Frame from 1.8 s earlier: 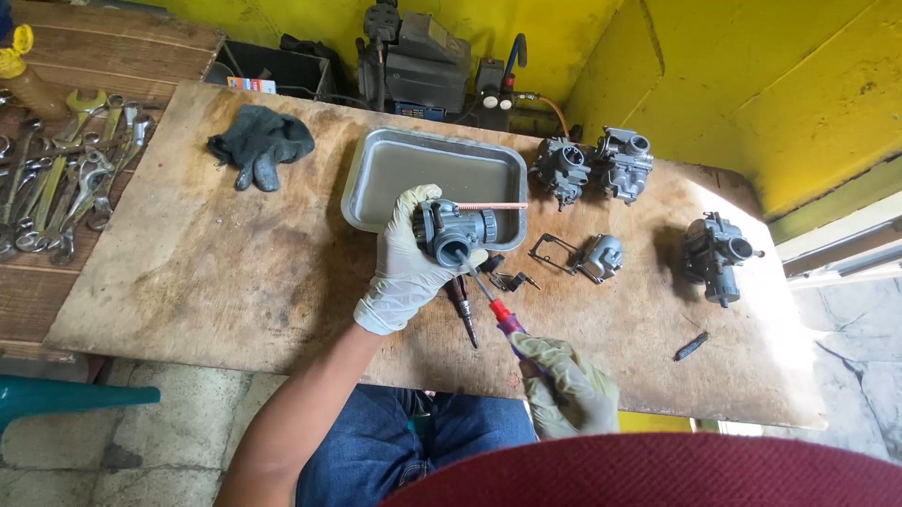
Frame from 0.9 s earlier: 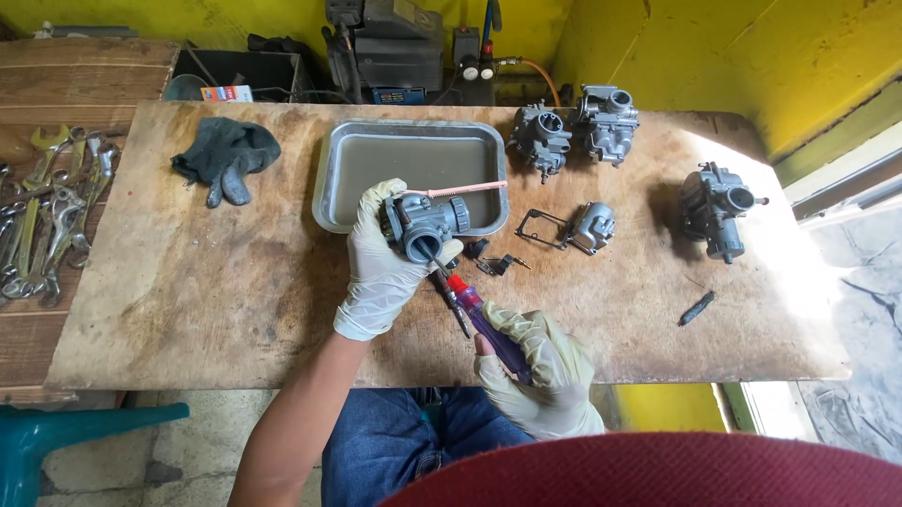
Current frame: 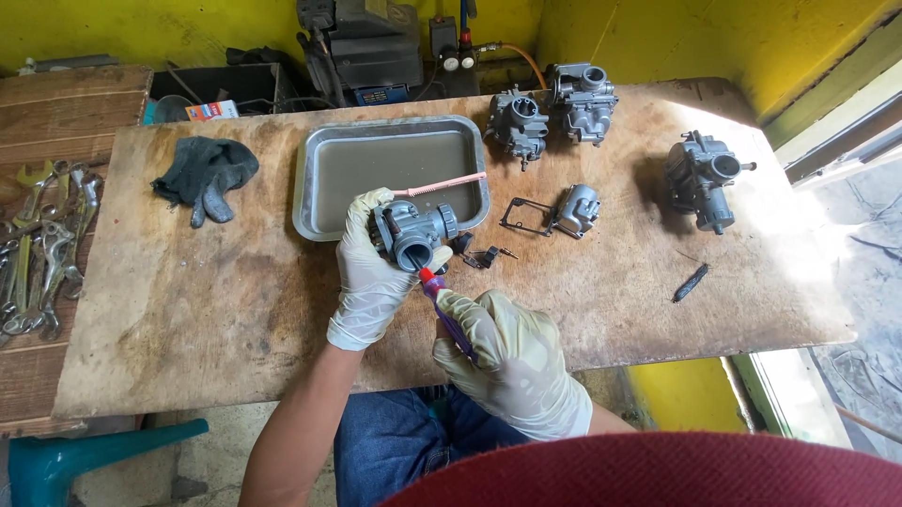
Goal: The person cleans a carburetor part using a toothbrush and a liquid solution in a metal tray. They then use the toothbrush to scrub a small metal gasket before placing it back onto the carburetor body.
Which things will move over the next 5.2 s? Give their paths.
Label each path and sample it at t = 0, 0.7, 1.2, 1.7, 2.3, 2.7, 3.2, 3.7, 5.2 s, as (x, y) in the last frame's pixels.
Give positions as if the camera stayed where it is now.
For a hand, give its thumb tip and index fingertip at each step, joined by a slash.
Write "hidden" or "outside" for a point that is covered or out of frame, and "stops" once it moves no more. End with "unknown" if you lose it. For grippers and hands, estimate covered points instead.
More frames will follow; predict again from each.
grey carburetor body with ribbed cap: (413, 234) (413, 233) (411, 233) (414, 235) (410, 227) (408, 232) (415, 237) (425, 242) (429, 242)
purple and red screwdriver: (437, 293) (436, 295) (435, 296) (436, 296) (529, 272) (507, 275) stops
left hand: (448, 261)/(389, 191) (447, 259)/(391, 192) (454, 252)/(385, 198) (441, 242)/(386, 198) (444, 243)/(379, 180) (442, 249)/(387, 198) (452, 259)/(409, 198) (454, 270)/(418, 202) (456, 263)/(406, 203)
right hand: (449, 316)/(446, 292) (443, 322)/(444, 295) (443, 325)/(444, 297) (440, 321)/(441, 298) (497, 320)/(505, 298) (526, 310)/(536, 278) (464, 279)/(469, 198) (462, 243)/(467, 232) (449, 259)/(438, 219)

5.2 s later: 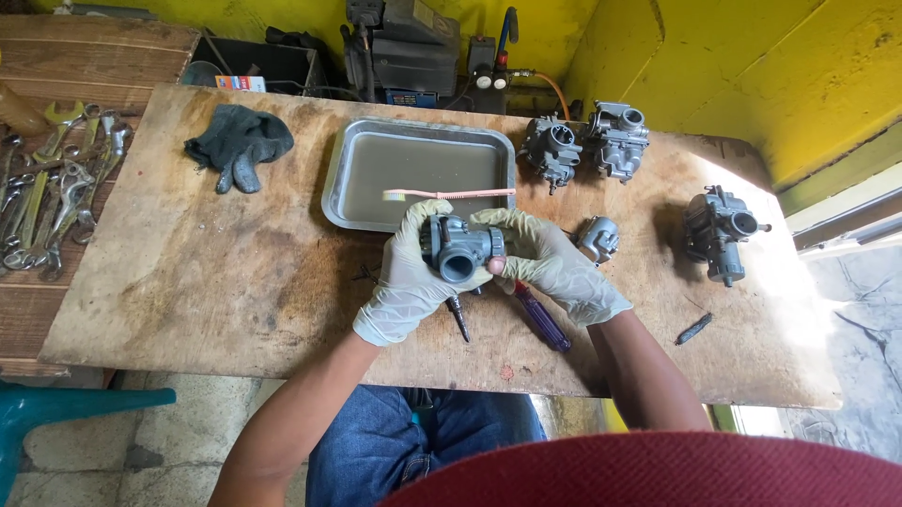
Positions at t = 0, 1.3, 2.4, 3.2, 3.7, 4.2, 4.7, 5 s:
grey carburetor body with ribbed cap: (459, 246) (403, 203) (381, 190) (395, 199) (397, 199) (404, 202) (391, 195) (394, 196)
purple and red screwdriver: (527, 299) (527, 299) (527, 299) (547, 277) stops
left hand: (483, 271)/(443, 205) (403, 197)/(383, 186) (407, 196)/(384, 173) (423, 211)/(402, 180) (424, 210)/(406, 179) (436, 223)/(405, 179) (432, 212)/(392, 173) (430, 215)/(393, 173)
right hand: (477, 265)/(470, 226) (518, 212)/(512, 206) (502, 281)/(524, 278) (530, 263)/(547, 268) (535, 268)/(546, 261) (523, 256)/(522, 249) (524, 277)/(523, 255) (508, 279)/(508, 251)

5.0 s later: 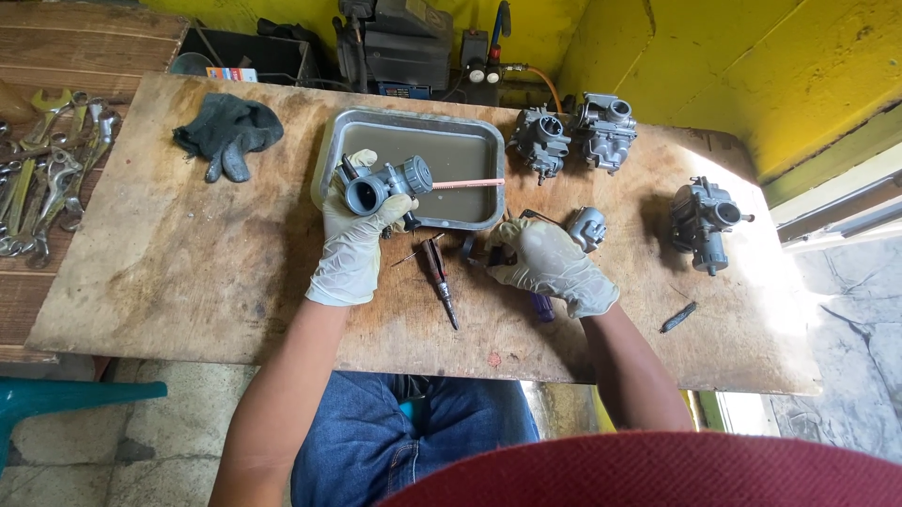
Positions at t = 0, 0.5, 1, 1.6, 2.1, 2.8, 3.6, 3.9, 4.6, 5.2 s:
grey carburetor body with ribbed cap: (381, 186) (379, 186) (380, 187) (389, 192) (292, 204) (324, 268) (329, 274) stops
purple and red screwdriver: (533, 270) (533, 270) (530, 265) (558, 245) (539, 258) (537, 258) (519, 266) stops
thin black rectangular gasket: (537, 223) (537, 223) (537, 223) (537, 223) (537, 223) (537, 223) (539, 216) (514, 197) (419, 168) (348, 179)
small black carburetor float: (499, 255) (461, 278) stops
left hand: (417, 204)/(380, 163) (425, 203)/(379, 161) (416, 228)/(378, 169) (421, 210)/(373, 157) (333, 209)/(280, 177) (361, 290)/(299, 233) (359, 299)/(308, 239) (354, 322)/(293, 225) (353, 155)/(365, 126) (341, 133)/(388, 145)
right hand: (496, 271)/(496, 243) (507, 248)/(515, 238) (523, 273)/(543, 269) (541, 251)/(557, 248) (529, 266)/(552, 260) (549, 250)/(550, 240) (560, 219)/(569, 223) (534, 206)/(527, 204) (440, 166)/(442, 172) (373, 167)/(368, 151)

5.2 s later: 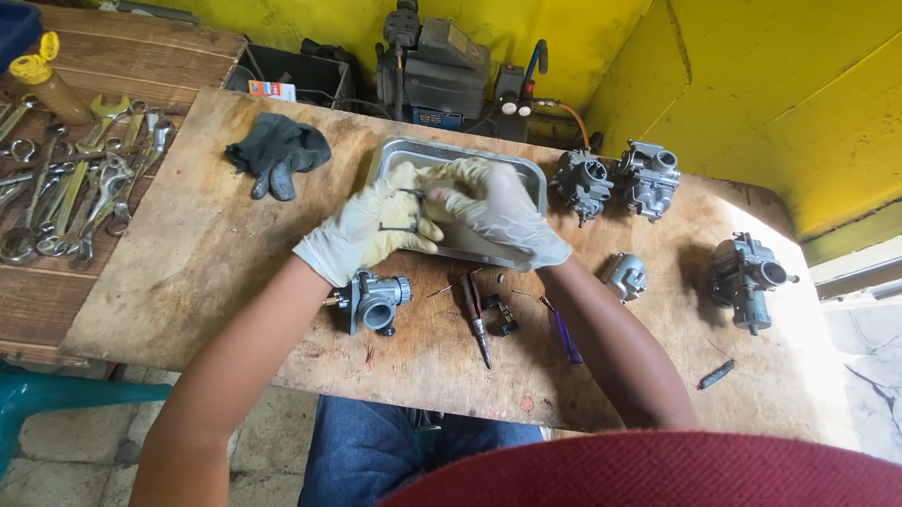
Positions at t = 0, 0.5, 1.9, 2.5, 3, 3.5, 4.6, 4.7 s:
thin black rectangular gasket: (403, 210) (391, 183) (400, 192) (390, 192) (395, 192) (398, 193) (401, 203) (402, 203)
pink toothbrush: (475, 216) (472, 213) (444, 214) (443, 221) (431, 221) (437, 227) (467, 200) (459, 209)
left hand: (400, 165)/(441, 179) (365, 124)/(433, 144) (378, 142)/(431, 147) (376, 146)/(414, 155) (378, 146)/(413, 156) (378, 149)/(414, 157) (388, 158)/(430, 151) (392, 161)/(431, 153)
right hand: (430, 201)/(425, 184) (496, 230)/(501, 220) (466, 226)/(463, 215) (460, 230)/(459, 221) (449, 234)/(449, 226) (453, 241)/(448, 231) (484, 224)/(475, 204) (477, 228)/(471, 213)

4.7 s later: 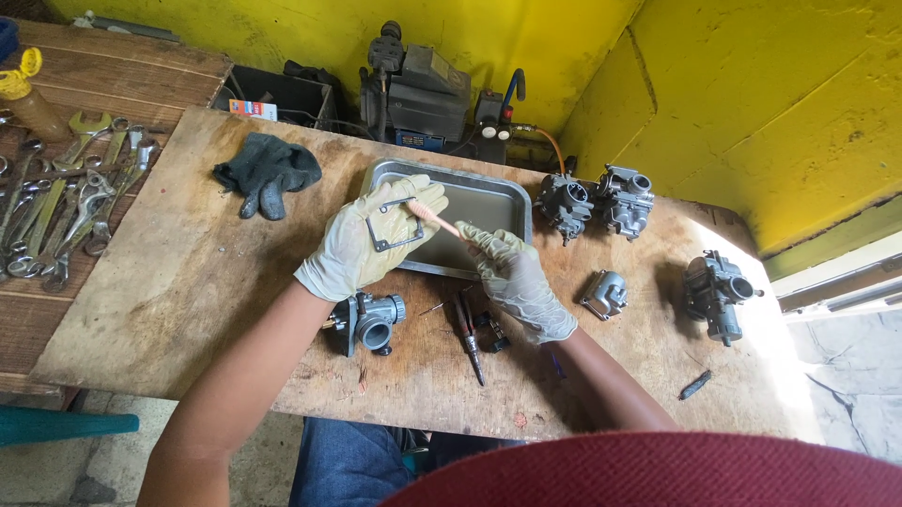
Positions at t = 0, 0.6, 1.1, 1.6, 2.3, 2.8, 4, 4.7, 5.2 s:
thin black rectangular gasket: (395, 224) (393, 224) (386, 223) (388, 227) (382, 226) (377, 225) (394, 233) (393, 237) (374, 221)
pink toothbrush: (451, 230) (452, 232) (457, 246) (454, 226) (422, 232) (474, 243) (438, 223) (423, 234) (419, 258)
left hand: (386, 184)/(423, 176) (386, 185)/(421, 174) (377, 182)/(413, 171) (365, 172)/(419, 171) (377, 180)/(423, 173) (328, 164)/(402, 165) (348, 165)/(419, 175) (357, 165)/(426, 179) (324, 163)/(380, 158)
right hand: (467, 248)/(462, 233) (471, 251)/(462, 238) (468, 260)/(456, 244) (468, 243)/(460, 230) (446, 251)/(437, 234) (489, 253)/(491, 256) (464, 238)/(455, 227) (452, 249)/(443, 236) (439, 273)/(431, 265)

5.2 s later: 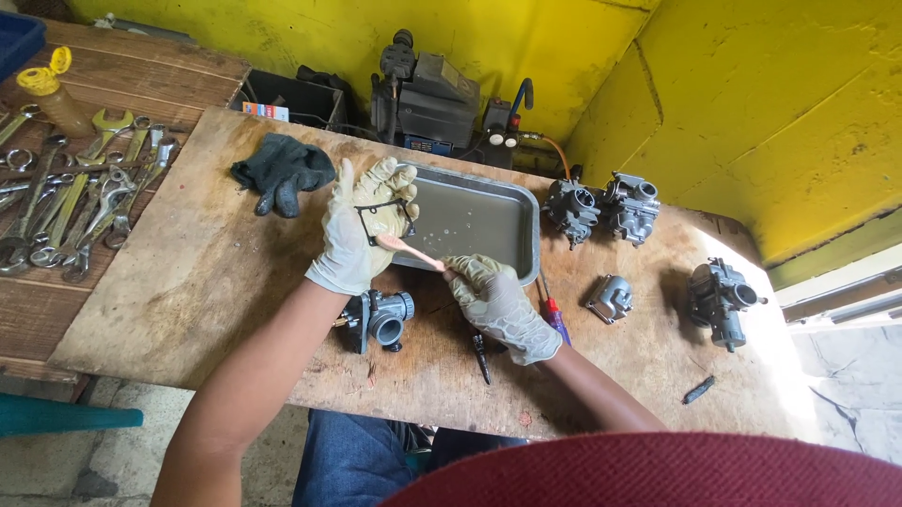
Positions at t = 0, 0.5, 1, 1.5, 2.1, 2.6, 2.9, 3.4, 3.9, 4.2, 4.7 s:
thin black rectangular gasket: (385, 223) (383, 221) (384, 220) (398, 229) (399, 234) (393, 230) (385, 224) (386, 224) (394, 229) (395, 231) (399, 235)
pink toothbrush: (428, 259) (439, 252) (452, 245) (446, 233) (422, 248) (438, 260) (443, 255) (451, 252) (453, 232) (417, 247) (420, 247)
left hand: (339, 165)/(393, 162) (336, 163)/(391, 161) (346, 164)/(388, 160) (360, 171)/(402, 162) (353, 183)/(409, 165) (336, 166)/(400, 159) (334, 163)/(387, 158) (332, 164)/(385, 162) (348, 166)/(397, 164) stops
right hand: (448, 274)/(440, 266) (459, 267)/(455, 256) (474, 261)/(469, 251) (467, 250)/(464, 240) (442, 266)/(433, 257) (459, 278)/(451, 267) (463, 274)/(455, 262) (477, 272)/(470, 259) (474, 251)/(470, 237) (440, 265)/(431, 253) (443, 268)/(434, 256)

